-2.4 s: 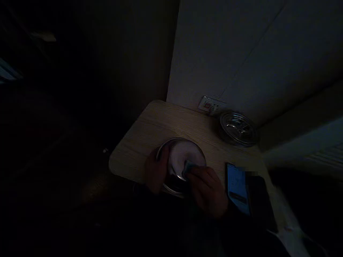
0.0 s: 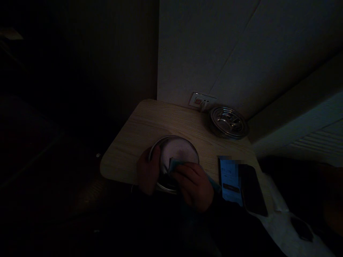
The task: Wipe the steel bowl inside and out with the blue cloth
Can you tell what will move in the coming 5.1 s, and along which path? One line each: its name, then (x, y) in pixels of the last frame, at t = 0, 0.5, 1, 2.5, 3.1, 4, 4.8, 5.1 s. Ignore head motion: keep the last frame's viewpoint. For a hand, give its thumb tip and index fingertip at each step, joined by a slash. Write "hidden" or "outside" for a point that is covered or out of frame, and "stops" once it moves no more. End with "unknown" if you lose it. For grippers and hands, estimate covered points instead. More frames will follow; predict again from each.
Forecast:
blue cloth: (174, 165) (181, 168) (167, 151) (184, 170) (189, 173) (210, 164) (212, 165) (204, 162)
right hand: (184, 185)/(175, 178) (180, 176)/(170, 170) (174, 170)/(165, 165) (190, 181)/(180, 176) (191, 184)/(183, 178) (219, 157)/(228, 134) (214, 161)/(213, 155) (199, 184)/(190, 175)

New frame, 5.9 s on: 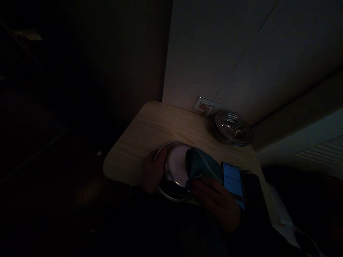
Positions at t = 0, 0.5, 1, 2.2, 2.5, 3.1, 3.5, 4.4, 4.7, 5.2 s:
steel bowl: (176, 171) (179, 173) (178, 171) (175, 167) (174, 167) (169, 165) stops
blue cloth: (203, 168) (209, 170) (209, 181) (217, 187) (233, 179) (196, 160) (186, 150) (191, 155) (193, 159) (185, 150)
left hand: (165, 147)/(167, 150) (165, 145)/(163, 152) (166, 160)/(158, 147) unknown
right hand: (193, 193)/(184, 185) (212, 184)/(206, 175) (217, 174)/(212, 167) (232, 191)/(225, 178) (243, 179)/(240, 171) (184, 175)/(175, 168) (178, 175)/(172, 170) (179, 179)/(171, 172) (181, 181)/(173, 173) (182, 168)/(175, 164)

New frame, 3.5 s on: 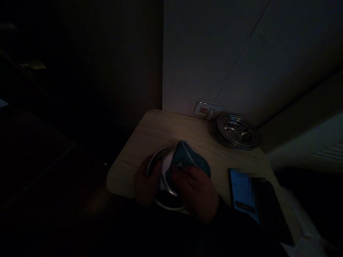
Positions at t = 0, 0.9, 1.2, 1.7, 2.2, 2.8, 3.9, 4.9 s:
steel bowl: (170, 176) (173, 177) (174, 178) (172, 178) (173, 178) (177, 178) (173, 178) (176, 180)
blue cloth: (189, 161) (195, 167) (197, 171) (188, 162) (184, 157) (216, 171) (197, 172) (199, 173)
left hand: (160, 162)/(156, 157) (162, 162)/(158, 156) (161, 162)/(158, 156) (161, 163)/(157, 156) (161, 163)/(158, 157) (161, 162)/(158, 156) (165, 158)/(164, 155) (166, 157)/(168, 155)
right hand: (182, 191)/(175, 184) (183, 195)/(175, 187) (186, 197)/(177, 188) (186, 182)/(179, 177) (181, 177)/(174, 173) (226, 171)/(222, 166) (189, 204)/(180, 197) (190, 205)/(182, 199)

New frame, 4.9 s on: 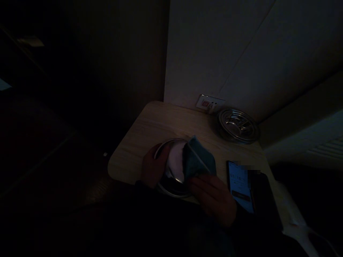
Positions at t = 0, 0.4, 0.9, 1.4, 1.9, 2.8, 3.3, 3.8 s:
blue cloth: (198, 160) (192, 157) (194, 158) (195, 156) (195, 158) (191, 153) (191, 156) (199, 164)
right hand: (189, 188)/(181, 184) (189, 192)/(181, 186) (190, 189)/(180, 183) (188, 187)/(180, 182) (187, 186)/(178, 179) (181, 184)/(173, 178) (180, 185)/(173, 179) (185, 191)/(176, 183)

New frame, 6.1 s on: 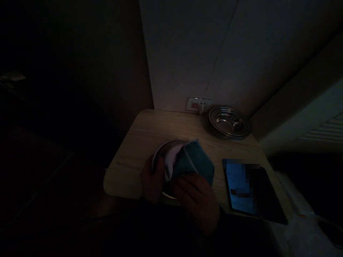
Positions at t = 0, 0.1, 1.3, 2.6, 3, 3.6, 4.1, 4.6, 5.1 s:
steel bowl: (171, 168) (169, 167) (170, 170) (176, 169) (174, 169) (173, 171) (175, 170) (172, 170) (177, 172)
blue cloth: (194, 162) (188, 159) (188, 158) (198, 162) (197, 165) (192, 153) (206, 159) (193, 155) (201, 145)
right hand: (178, 194)/(169, 187) (177, 192)/(169, 187) (179, 186)/(171, 180) (191, 186)/(179, 179) (187, 191)/(176, 183) (180, 174)/(171, 167) (201, 176)/(190, 169) (174, 184)/(163, 179) (201, 150)/(195, 143)

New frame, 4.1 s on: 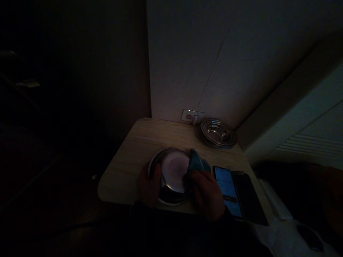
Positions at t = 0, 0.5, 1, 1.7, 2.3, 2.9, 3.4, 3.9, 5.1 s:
steel bowl: (171, 176) (168, 175) (173, 178) (165, 175) (177, 195) (166, 192) (175, 190) hidden hidden
blue cloth: (198, 165) (187, 161) (195, 153) (194, 175) (218, 218) (201, 213) (199, 212) (194, 199) (196, 186)
left hand: (158, 165)/(155, 162) (157, 166)/(156, 162) (154, 166)/(154, 162) (162, 200)/(158, 185) (165, 217)/(164, 195) (161, 226)/(165, 205) (167, 232)/(168, 206) (162, 224)/(164, 205) (164, 215)/(168, 193)
right hand: (194, 180)/(185, 174) (171, 188)/(160, 183) (194, 157)/(189, 150) (179, 232)/(170, 202) (232, 195)/(223, 179) outside/(194, 243) (195, 241)/(200, 209) (187, 253)/(175, 231) (189, 235)/(177, 207)

